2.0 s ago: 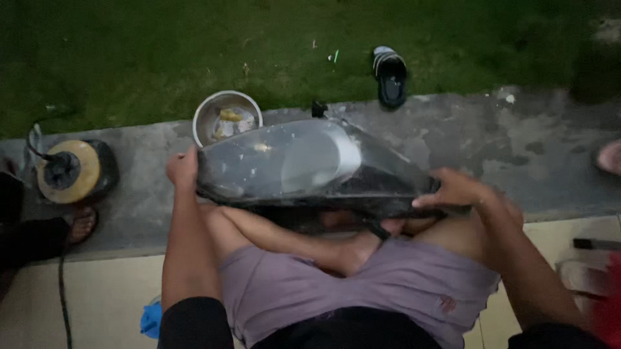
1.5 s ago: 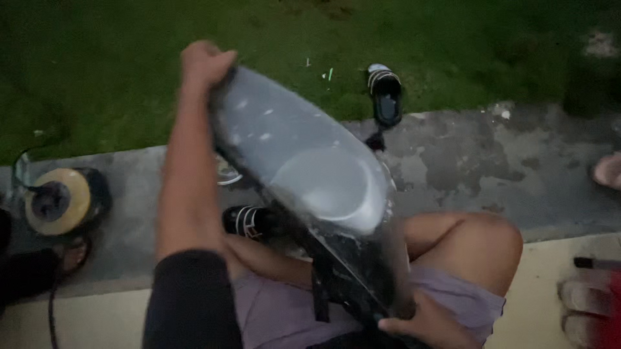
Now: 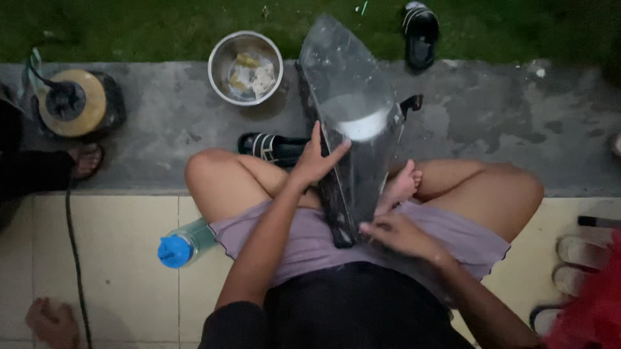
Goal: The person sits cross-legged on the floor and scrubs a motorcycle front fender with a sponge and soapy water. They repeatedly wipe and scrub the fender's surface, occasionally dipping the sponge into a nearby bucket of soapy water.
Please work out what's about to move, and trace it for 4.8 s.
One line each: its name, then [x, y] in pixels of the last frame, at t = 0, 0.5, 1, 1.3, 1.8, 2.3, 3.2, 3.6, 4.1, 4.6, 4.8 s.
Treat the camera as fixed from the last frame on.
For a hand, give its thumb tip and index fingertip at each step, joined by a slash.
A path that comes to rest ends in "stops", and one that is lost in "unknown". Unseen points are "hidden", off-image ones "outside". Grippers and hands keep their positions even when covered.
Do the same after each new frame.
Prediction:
clear and black plastic fender (headlight-like housing): [353, 128] [369, 122] [362, 123] [360, 116] [353, 102] [348, 106] [344, 101] [345, 96] [344, 104] [342, 101] [343, 99]
crumpled white rag: [262, 80] [262, 80] [262, 80] [262, 80] [262, 80] [262, 80] [268, 65] [267, 81] [285, 40] [365, 102] [358, 117]
small dark scrubbing pad: hidden [419, 161] [396, 142] [395, 137] [405, 157] [376, 139] [371, 105] [370, 107] [368, 94] [384, 93] [387, 95]
left hand: [349, 144]/[317, 124] [342, 147]/[330, 143] [294, 96]/[283, 92] [270, 90]/[259, 88] [348, 105]/[319, 108] [327, 106]/[310, 109] [271, 64]/[266, 58] [264, 81]/[263, 74] [303, 34]/[290, 35] [384, 91]/[375, 91] [374, 104]/[367, 110]
right hand: [363, 226]/[364, 235] [419, 143]/[421, 147] [390, 133]/[388, 134] [390, 128]/[391, 130] [417, 146]/[415, 148] [380, 127]/[384, 127] [360, 93]/[372, 105] [358, 95]/[371, 108] [354, 86]/[369, 105] [372, 84]/[377, 102] [377, 78]/[377, 102]

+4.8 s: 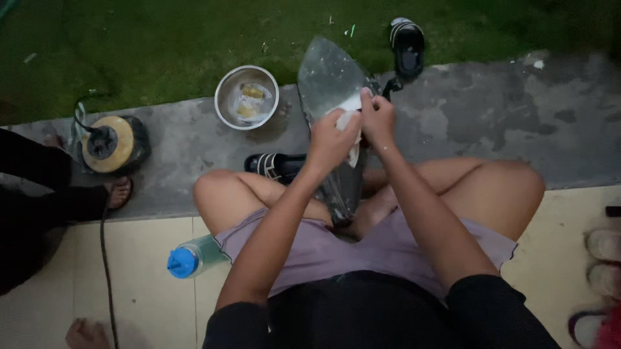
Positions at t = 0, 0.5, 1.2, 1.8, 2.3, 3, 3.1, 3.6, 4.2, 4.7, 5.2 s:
crumpled white rag: [349, 129] [345, 132] [358, 168] [243, 70] [240, 102] stops
small dark scrubbing pad: [376, 106] [378, 108] [372, 113] [362, 113] [360, 100] hidden hidden hidden hidden hidden hidden
left hand: [357, 114]/[354, 121] [357, 120]/[346, 124] [365, 170]/[357, 159] [250, 67]/[230, 63] [315, 126]/[309, 134] [314, 117]/[309, 124] stops
right hand: [363, 91]/[367, 114] [371, 92]/[369, 113] [365, 96]/[366, 113] [348, 105]/[364, 113] [339, 94]/[360, 100] [342, 91]/[354, 102] [346, 76]/[356, 97] [338, 112]/[351, 118] [313, 170]/[335, 175] [319, 152]/[344, 159] [311, 87]/[332, 97]

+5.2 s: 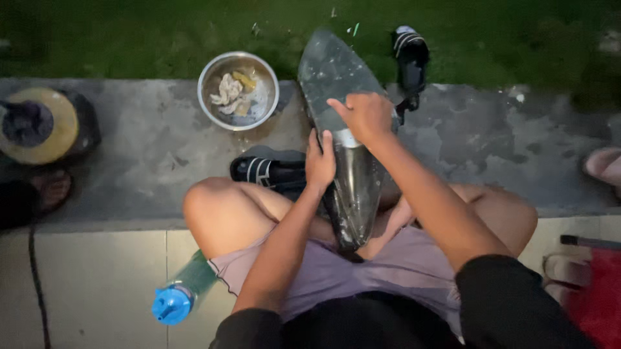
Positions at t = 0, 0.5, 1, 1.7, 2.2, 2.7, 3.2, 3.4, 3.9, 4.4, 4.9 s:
small dark scrubbing pad: hidden hidden [371, 176] [378, 155] [376, 152] [369, 155] [363, 136] [364, 147] [369, 140] stops
left hand: [327, 131]/[315, 130] [328, 133]/[317, 130] [336, 133]/[318, 129] [369, 163]/[358, 146] [366, 155]/[358, 149] [339, 133]/[329, 127] [341, 137]/[328, 128] [346, 136]/[331, 126] [343, 140]/[327, 121] stops
right hand: [332, 99]/[358, 116] [327, 104]/[354, 117] [349, 173]/[370, 176] [406, 130]/[382, 147] [377, 158]/[378, 155] [361, 156]/[376, 164] [357, 131]/[370, 142] [358, 143]/[375, 150] [360, 134]/[379, 144] [358, 134]/[380, 145] [355, 135]/[378, 145]

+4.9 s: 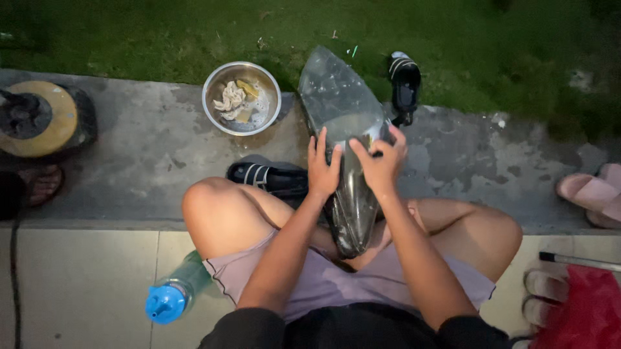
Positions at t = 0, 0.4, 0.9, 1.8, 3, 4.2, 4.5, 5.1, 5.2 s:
small dark scrubbing pad: [365, 147] [365, 175] [375, 172] [377, 186] hidden hidden hidden hidden hidden
right hand: [353, 144]/[374, 156] [352, 176]/[377, 185] [361, 174]/[386, 182] [363, 191]/[387, 192] [345, 157]/[366, 171] [358, 175]/[370, 196] [353, 113]/[376, 133] [345, 121]/[371, 141] [350, 109]/[375, 131]

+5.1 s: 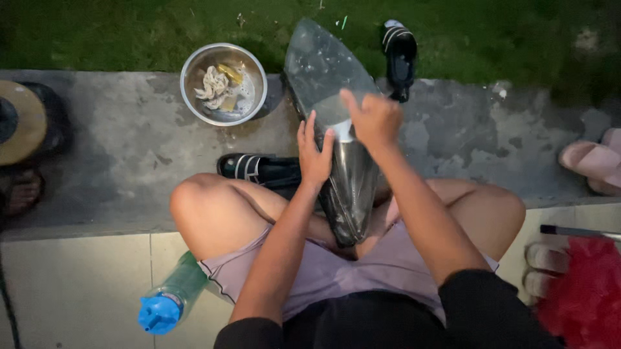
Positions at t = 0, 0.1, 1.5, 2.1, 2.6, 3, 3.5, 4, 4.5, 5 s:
left hand: [331, 132]/[314, 111] [331, 133]/[314, 112] [330, 130]/[312, 111] [327, 132]/[312, 113] [326, 131]/[312, 111] [326, 132]/[311, 112] [327, 133]/[312, 113] [327, 131]/[312, 111] [330, 133]/[317, 111] [349, 135]/[341, 119]
right hand: [337, 103]/[367, 123] [342, 90]/[371, 113] [365, 88]/[384, 116] [369, 79]/[383, 109] [367, 91]/[382, 120] [353, 128]/[371, 145] [375, 61]/[385, 95] [373, 60]/[386, 93] [355, 128]/[377, 149] [356, 123]/[374, 143]

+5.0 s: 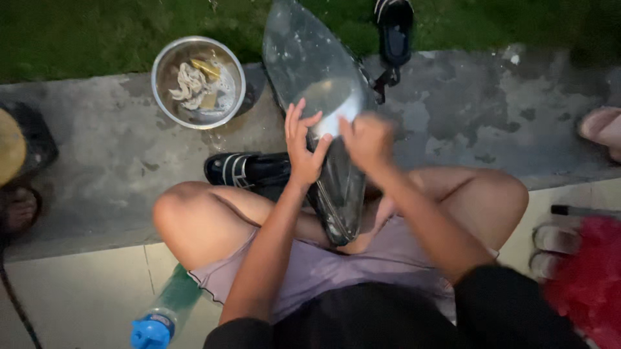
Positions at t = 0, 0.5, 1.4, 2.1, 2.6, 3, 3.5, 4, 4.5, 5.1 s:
left hand: [330, 135]/[320, 116] [322, 133]/[321, 116] [320, 132]/[321, 115] [319, 132]/[321, 114] [319, 132]/[320, 114] [322, 131]/[322, 114] [320, 130]/[320, 113] stops
right hand: [339, 118]/[360, 140] [343, 127]/[363, 150] [343, 135]/[361, 151] [347, 91]/[371, 121] [346, 104]/[363, 127] [328, 208]/[353, 221] [327, 203]/[354, 218] [353, 118]/[367, 143] [361, 68]/[379, 99] [361, 60]/[379, 93]

